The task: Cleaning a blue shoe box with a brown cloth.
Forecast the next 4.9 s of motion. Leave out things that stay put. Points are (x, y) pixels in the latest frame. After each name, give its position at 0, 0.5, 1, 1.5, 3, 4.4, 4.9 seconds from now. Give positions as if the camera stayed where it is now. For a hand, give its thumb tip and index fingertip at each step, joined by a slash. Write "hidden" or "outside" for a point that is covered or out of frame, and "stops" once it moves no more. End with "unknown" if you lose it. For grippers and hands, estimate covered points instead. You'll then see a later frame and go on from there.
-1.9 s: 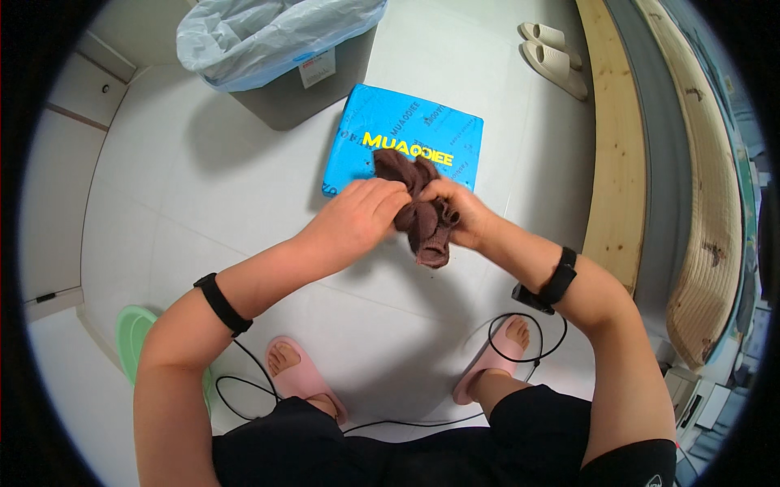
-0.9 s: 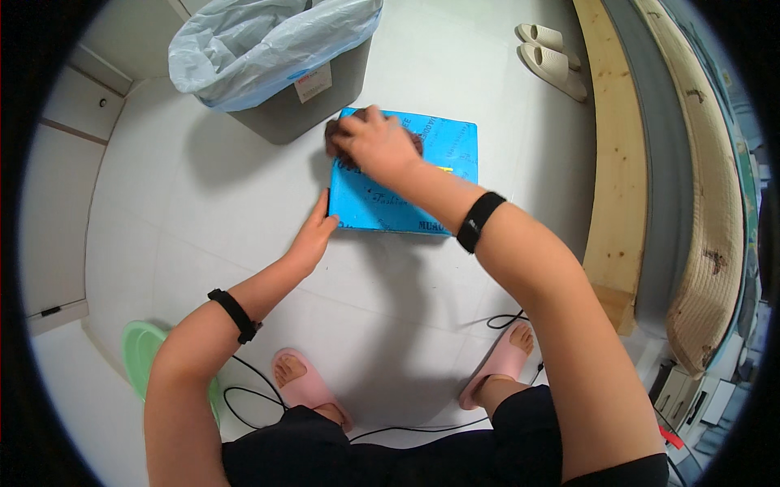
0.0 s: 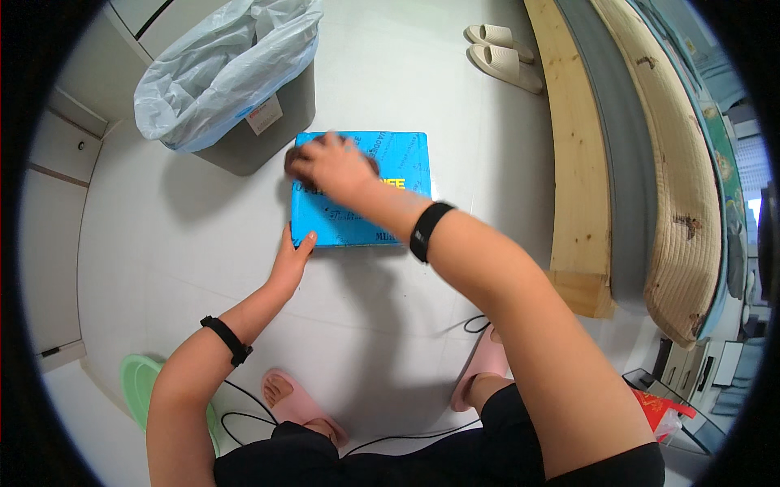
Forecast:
blue shoe box: (362, 190) (364, 190) (359, 191) (361, 193) (369, 172) (385, 114) (385, 114)
brown cloth: (319, 164) (422, 139) (392, 135) (356, 233) (527, 232) (476, 192) (533, 202)
left hand: (314, 232)/(303, 221) (317, 233)/(307, 222) (314, 235)/(302, 225) (310, 235)/(304, 223) (317, 193)/(312, 200) (349, 184)/(336, 160) (339, 194)/(329, 164)
right hand: (315, 177)/(301, 168) (412, 142)/(408, 134) (388, 138)/(373, 132) (359, 254)/(328, 248) (525, 223)/(541, 226) (472, 202)/(482, 179) (542, 192)/(555, 199)

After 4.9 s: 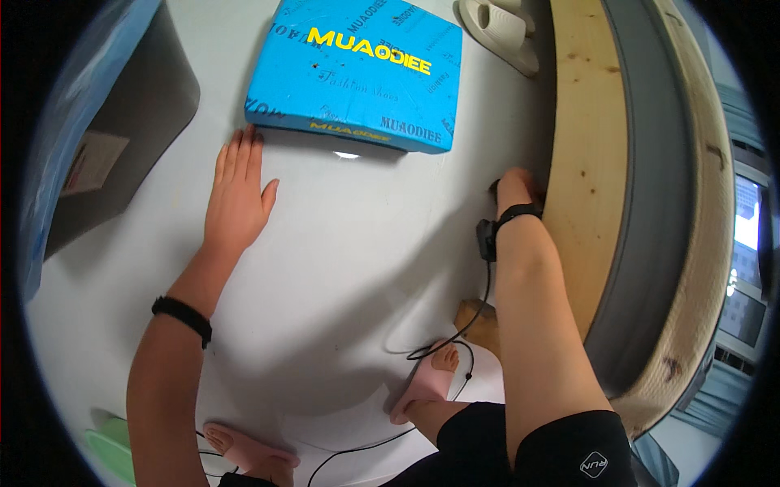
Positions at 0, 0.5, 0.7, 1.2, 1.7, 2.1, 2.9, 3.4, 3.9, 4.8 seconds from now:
blue shoe box: (357, 67) (357, 67) (357, 67) (357, 67) (347, 88) (348, 112) (411, 76) (424, 68) (489, 143) (491, 210)
brown cloth: (505, 187) (493, 88) (449, 101) (460, 62) (446, 135) (394, 221) (492, 233) (341, 237) (319, 268) (361, 262)
left hand: (270, 179)/(258, 134) (258, 186)/(250, 139) (255, 186)/(246, 140) (258, 186)/(252, 139) (258, 157)/(248, 116) (236, 105)/(256, 115) (337, 57)/(324, 77) (395, 84)/(341, 50) (451, 168)/(411, 117) (348, 229)/(342, 190)
right hand: (519, 181)/(530, 191) (481, 100)/(486, 83) (443, 116)/(447, 97) (463, 69)/(462, 42) (447, 150)/(435, 124) (386, 250)/(379, 220) (479, 233)/(504, 241) (343, 261)/(357, 232) (282, 300)/(283, 258) (361, 238)/(344, 199)

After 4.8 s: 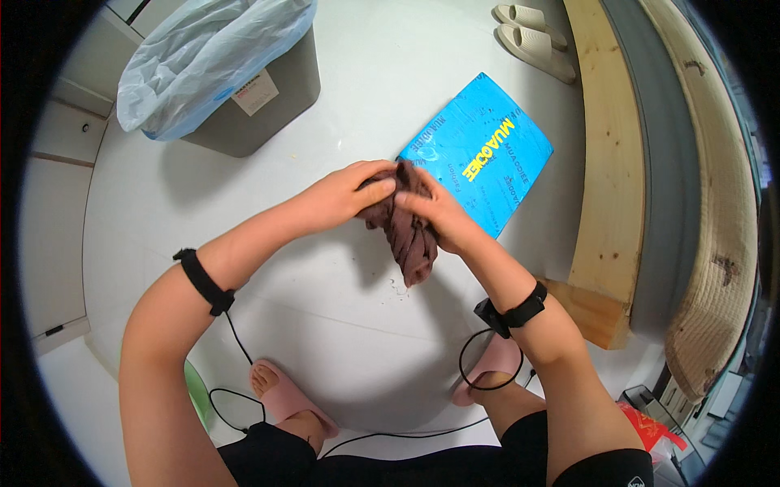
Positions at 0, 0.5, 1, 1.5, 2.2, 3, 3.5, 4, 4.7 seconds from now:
blue shoe box: (481, 152) (481, 152) (481, 152) (489, 152) (482, 151) (468, 151) (468, 152) (476, 146) (462, 107)
brown cloth: (402, 222) (361, 186) (402, 190) (441, 150) (430, 117) (521, 127) (509, 121) (461, 201) (487, 114)
left hand: (387, 183)/(387, 168) (329, 147)/(348, 156) (404, 160)/(391, 141) (433, 151)/(422, 141) (416, 152)/(407, 139) (414, 150)/(404, 136) (414, 147)/(411, 139) (414, 148)/(412, 138) (431, 142)/(419, 127)
right hand: (399, 193)/(390, 178) (406, 162)/(379, 166) (436, 174)/(396, 162) (450, 175)/(450, 138) (442, 129)/(433, 108) (513, 138)/(514, 122) (506, 134)/(507, 117) (467, 228)/(458, 193) (483, 129)/(478, 114)

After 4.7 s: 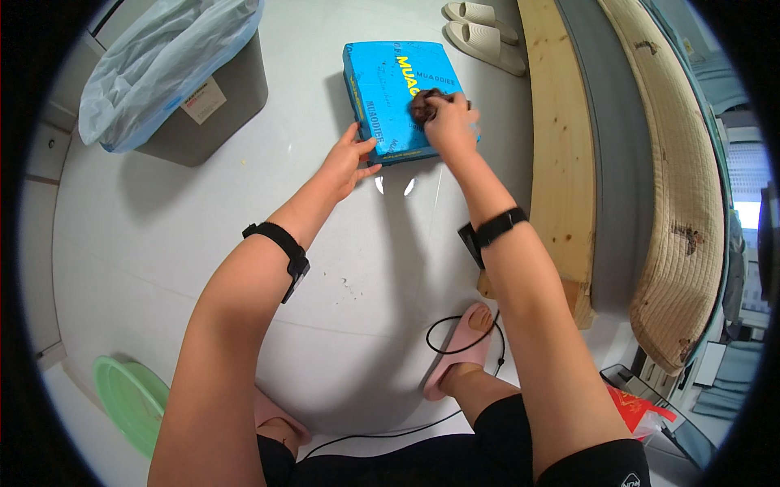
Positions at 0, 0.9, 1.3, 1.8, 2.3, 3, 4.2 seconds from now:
blue shoe box: (402, 102) (396, 136) (411, 127) (393, 129) (404, 125) stops
brown cloth: (430, 107) (444, 103) (357, 108) (426, 72) (331, 119) (373, 80) (488, 118)
left hand: (375, 138)/(364, 125) (430, 207)/(403, 188) (345, 157)/(329, 129) (351, 140)/(333, 125) (347, 144)/(330, 133) (348, 141)/(323, 131) (351, 139)/(334, 132)
right hand: (426, 122)/(422, 108) (445, 115)/(443, 102) (368, 128)/(357, 112) (421, 76)/(422, 68) (347, 130)/(333, 125) (380, 99)/(368, 88) (476, 114)/(485, 114)

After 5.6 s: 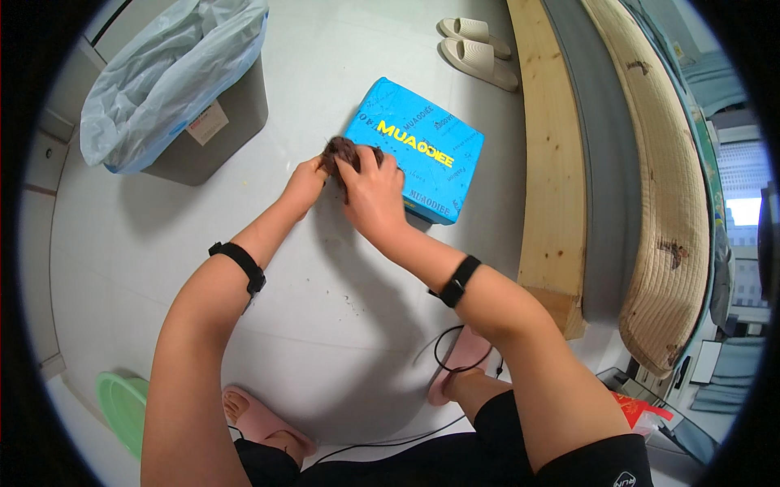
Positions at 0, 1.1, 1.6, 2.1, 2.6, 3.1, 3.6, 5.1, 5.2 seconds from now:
blue shoe box: (412, 151) (423, 136) (424, 134) (426, 137) (419, 133) (419, 135) (478, 149) (521, 196) (521, 196)
brown cloth: (346, 158) (478, 219) (404, 138) (475, 127) (437, 95) (387, 101) (352, 89) (467, 130) (456, 122)
left hand: (334, 166)/(338, 158) (368, 156)/(359, 130) (358, 154)/(352, 127) (366, 159)/(356, 139) (361, 159)/(353, 133) (354, 159)/(348, 133) (431, 175)/(427, 152) (220, 224)/(216, 196) (219, 224)/(215, 196)
right hand: (353, 192)/(344, 167) (451, 231)/(453, 225) (392, 161)/(389, 145) (469, 130)/(471, 127) (432, 102)/(431, 98) (387, 116)/(384, 109) (355, 121)/(351, 85) (466, 137)/(469, 122) (451, 134)/(451, 118)

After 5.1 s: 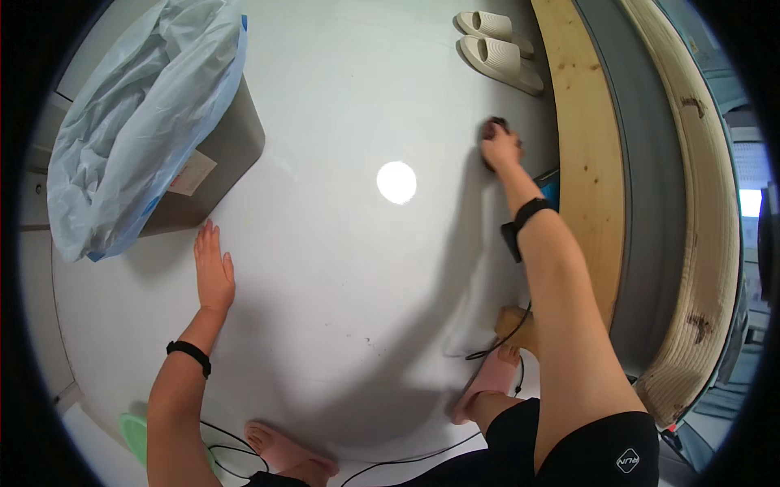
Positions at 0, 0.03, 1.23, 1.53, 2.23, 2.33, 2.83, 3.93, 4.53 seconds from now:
brown cloth: (495, 134) (484, 126) (285, 211) (310, 278) (348, 284) (365, 284) (469, 329) (327, 238) (267, 300)
left hand: (227, 252)/(219, 222) (226, 252)/(217, 222) (234, 249)/(222, 221) (235, 232)/(220, 206) (305, 192)/(312, 188) (297, 182)/(303, 180) (260, 195)/(267, 196) (177, 272)/(170, 259) (203, 289)/(200, 264)
right hand: (494, 143)/(496, 125) (479, 140)/(479, 121) (300, 227)/(277, 222) (341, 286)/(306, 277) (376, 298)/(341, 276) (387, 298)/(356, 270) (463, 325)/(480, 308) (339, 244)/(334, 214) (289, 307)/(261, 303)

